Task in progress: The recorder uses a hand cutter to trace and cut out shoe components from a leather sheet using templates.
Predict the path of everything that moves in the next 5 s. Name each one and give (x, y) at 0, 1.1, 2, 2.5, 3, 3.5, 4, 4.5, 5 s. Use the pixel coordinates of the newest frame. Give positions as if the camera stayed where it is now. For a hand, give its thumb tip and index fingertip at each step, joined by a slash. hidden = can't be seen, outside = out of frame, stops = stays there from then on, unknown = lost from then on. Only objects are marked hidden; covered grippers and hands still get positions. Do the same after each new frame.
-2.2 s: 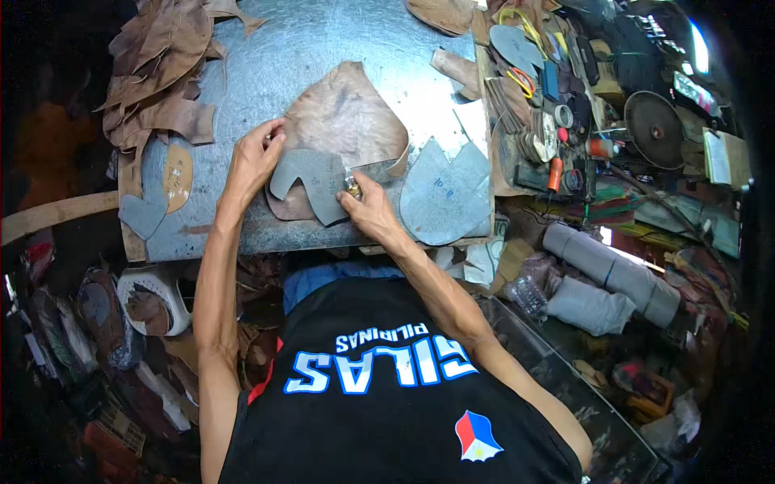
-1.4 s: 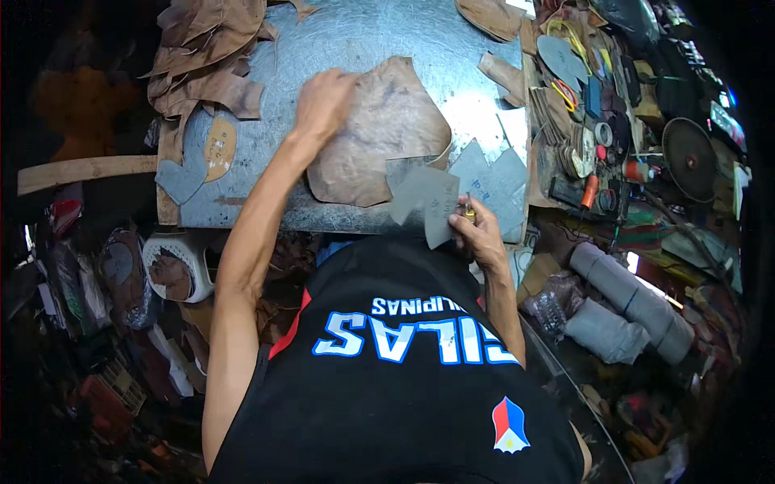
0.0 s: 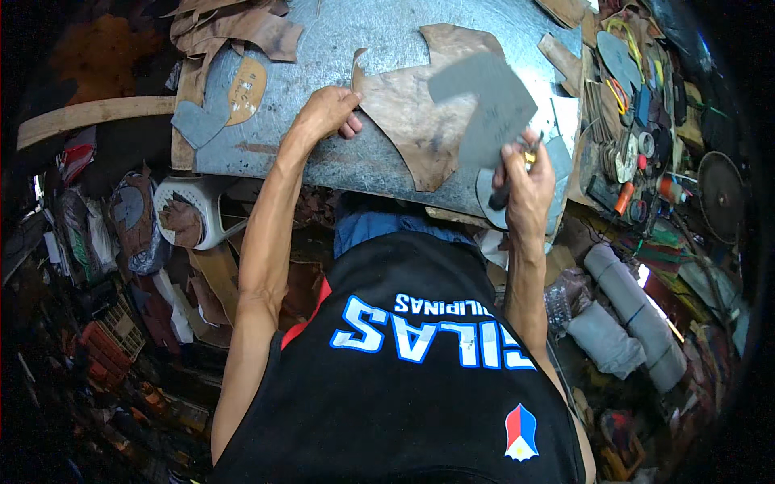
gray notched shoe template: (490, 99) (441, 97) (409, 97) (438, 89) (462, 95) (457, 71) (448, 48) (438, 104) (433, 118)
brown leather sheet: (430, 106) (427, 107) (440, 105) (439, 110) (433, 110) (420, 102) (423, 94) (427, 86) (432, 83)
metal hand cutter with brass collar: (523, 162) (482, 112) (441, 91) (485, 96) (498, 136) (499, 99) (494, 70) (476, 140) (464, 156)
left hand: (363, 96)/(359, 109) (361, 107)/(358, 79) (375, 128)/(374, 99) (374, 101)/(380, 76) (371, 117)/(370, 93) (372, 142)/(366, 116) (403, 186)/(391, 165) (407, 160)/(402, 142) (415, 174)/(405, 133)
right hand: (505, 148)/(512, 130) (477, 117)/(479, 97) (448, 96)/(443, 85) (476, 101)/(475, 95) (482, 128)/(483, 128) (486, 99)/(487, 98) (485, 68)/(488, 64) (458, 137)/(461, 132) (450, 151)/(457, 142)

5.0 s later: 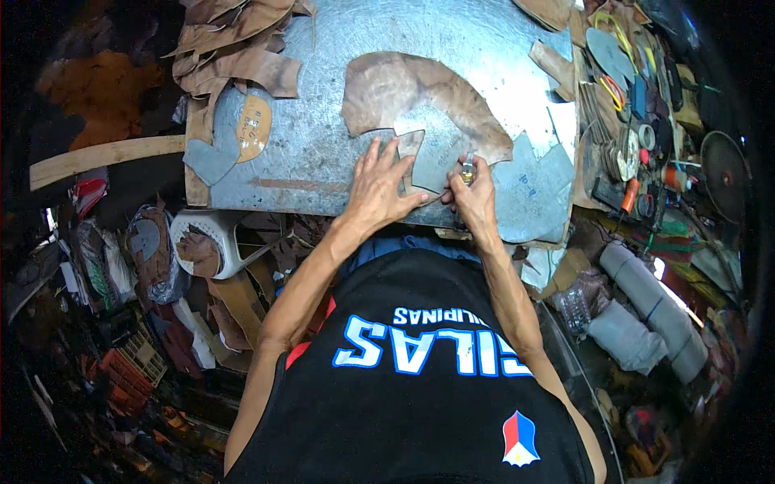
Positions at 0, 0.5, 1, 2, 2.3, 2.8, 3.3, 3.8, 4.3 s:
gray notched shoe template: (432, 139) (405, 149) (436, 145) (433, 148) (432, 148) stops
metal hand cutter with brass collar: (466, 173) (414, 206) (458, 186) (461, 172) stops
left hand: (420, 196)/(407, 157) (392, 173)/(383, 149) (415, 181)/(408, 151) (411, 179)/(398, 149) (408, 173)/(396, 136) (406, 172)/(388, 131) (406, 173)/(399, 148) (390, 166)/(396, 138) (411, 174)/(401, 142)
right hand: (452, 170)/(458, 160) (419, 209)/(419, 181) (449, 186)/(456, 167) (449, 186)/(468, 146) (444, 185)/(466, 146) stops

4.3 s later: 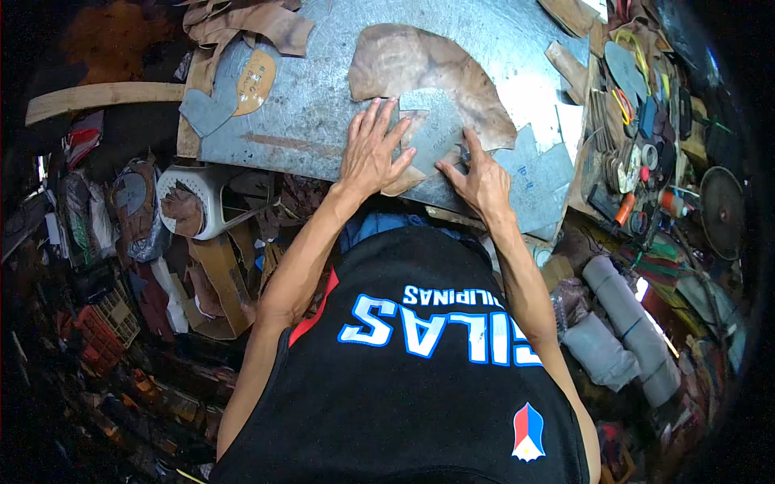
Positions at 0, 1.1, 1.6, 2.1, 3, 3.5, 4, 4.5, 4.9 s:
gray notched shoe template: (432, 121) (435, 122) (423, 144) stops
metal hand cutter with brass collar: (460, 156) (480, 149) (469, 188) (422, 113) (423, 110) (420, 109) (435, 114) (452, 120) (451, 121)
left hand: (411, 150)/(406, 117) (413, 148)/(421, 119) (434, 142)/(414, 124) (490, 110)/(459, 85) (485, 55)/(447, 77) (467, 89)/(455, 89) (484, 92)/(453, 90) (477, 96)/(438, 96) (440, 97)/(429, 82)
right hand: (441, 165)/(470, 127) (470, 155)/(481, 139) (475, 198)/(471, 174) (442, 128)/(434, 114) (433, 118)/(426, 106) (436, 118)/(424, 107) (456, 123)/(439, 109) (456, 121)/(446, 109) (454, 126)/(450, 115)

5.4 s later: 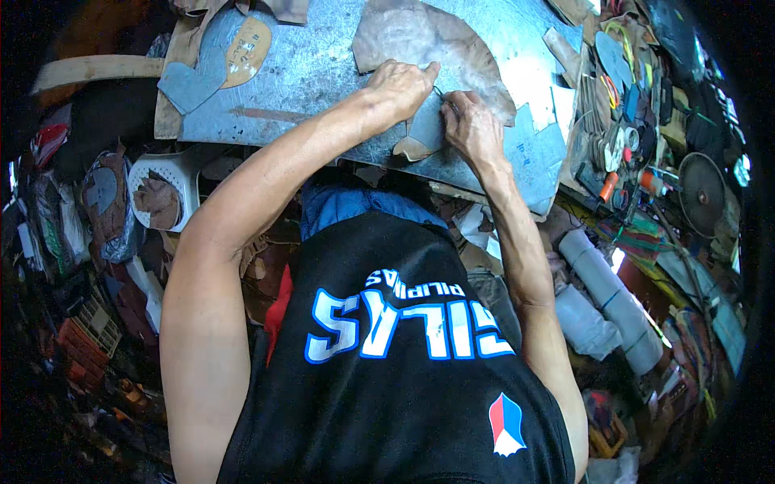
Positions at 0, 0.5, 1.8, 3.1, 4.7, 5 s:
metal hand cutter with brass collar: (444, 100) (433, 111) (410, 144) (437, 155) (436, 77) (411, 63)
left hand: (412, 90)/(435, 62) (406, 91)/(434, 66) (408, 91)/(433, 69) (403, 124)/(420, 90) (417, 125)/(416, 111) (419, 124)/(416, 116)
right hand: (445, 108)/(446, 100) (429, 108)/(438, 108) (408, 153)/(418, 147) (444, 163)/(440, 151) (449, 81)/(437, 66) (419, 62)/(407, 60)

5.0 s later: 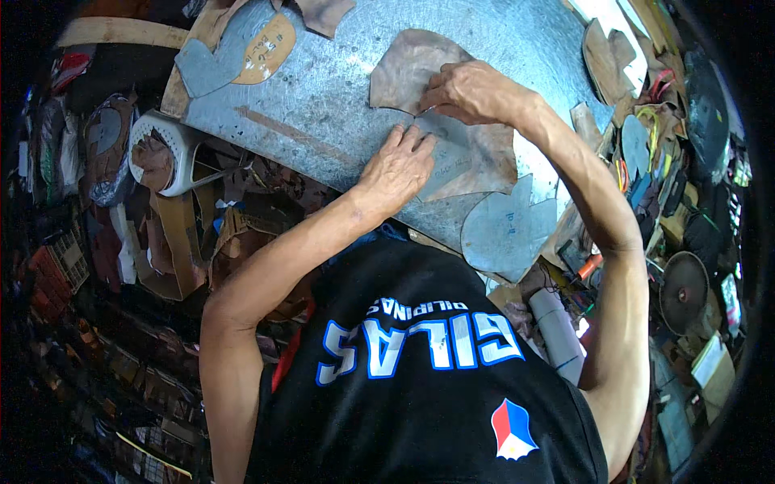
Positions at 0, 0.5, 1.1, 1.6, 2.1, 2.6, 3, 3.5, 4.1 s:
metal hand cutter with brass collar: (429, 106) (429, 109) (428, 111) (427, 107) (437, 109) (448, 111) (465, 119) (468, 127) (464, 134)
left hand: (417, 170)/(418, 160) (415, 169)/(419, 158) (418, 167)/(420, 156) (418, 166)/(420, 157) (416, 166)/(419, 158) (417, 164)/(421, 155) (412, 165)/(420, 155) (411, 165)/(432, 152) (410, 170)/(433, 158)
right hand: (437, 109)/(426, 103) (441, 108)/(428, 103) (444, 110)/(429, 104) (443, 102)/(429, 101) (448, 109)/(435, 104) (458, 113)/(446, 104) (472, 124)/(463, 111) (479, 131)/(473, 122) (471, 144)/(469, 136)

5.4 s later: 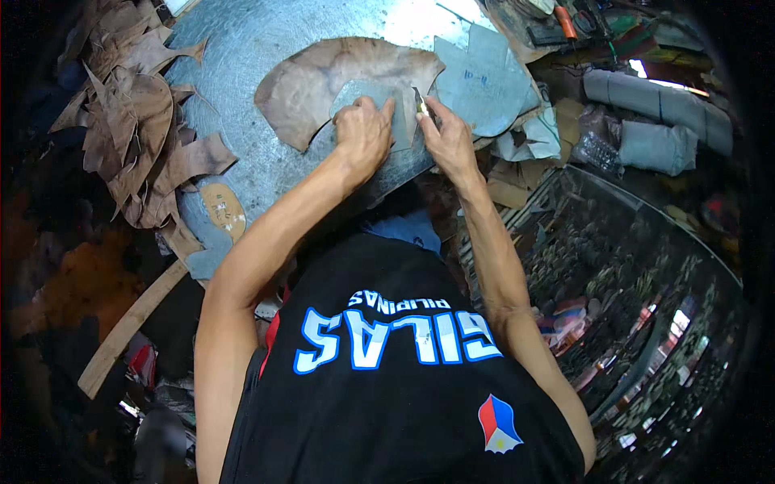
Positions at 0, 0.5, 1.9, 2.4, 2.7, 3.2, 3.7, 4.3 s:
gray notched shoe template: (381, 103) (381, 103) (381, 103) (392, 109) (411, 115) (492, 165) (482, 79) (501, 95)
metal hand cutter with brass collar: (421, 106) (408, 112) (415, 153) (419, 168) (458, 172) (526, 178) (515, 143) (552, 124)
cut-out brown leather shoe piece: hidden hidden hidden hidden (394, 137) (464, 185) (446, 90) (466, 104)
left hand: (389, 139)/(384, 103) (385, 138)/(384, 104) (368, 129)/(374, 92) (377, 141)/(364, 88) (345, 110)/(324, 77) (358, 110)/(343, 84) (462, 119)/(459, 125) (501, 64)/(494, 77)
right hand: (422, 116)/(426, 105) (408, 117)/(412, 103) (413, 162)/(425, 136) (414, 134)/(417, 136) (457, 135)/(454, 130) (517, 158)/(503, 146) (520, 115)/(513, 105) (545, 102)/(541, 93)

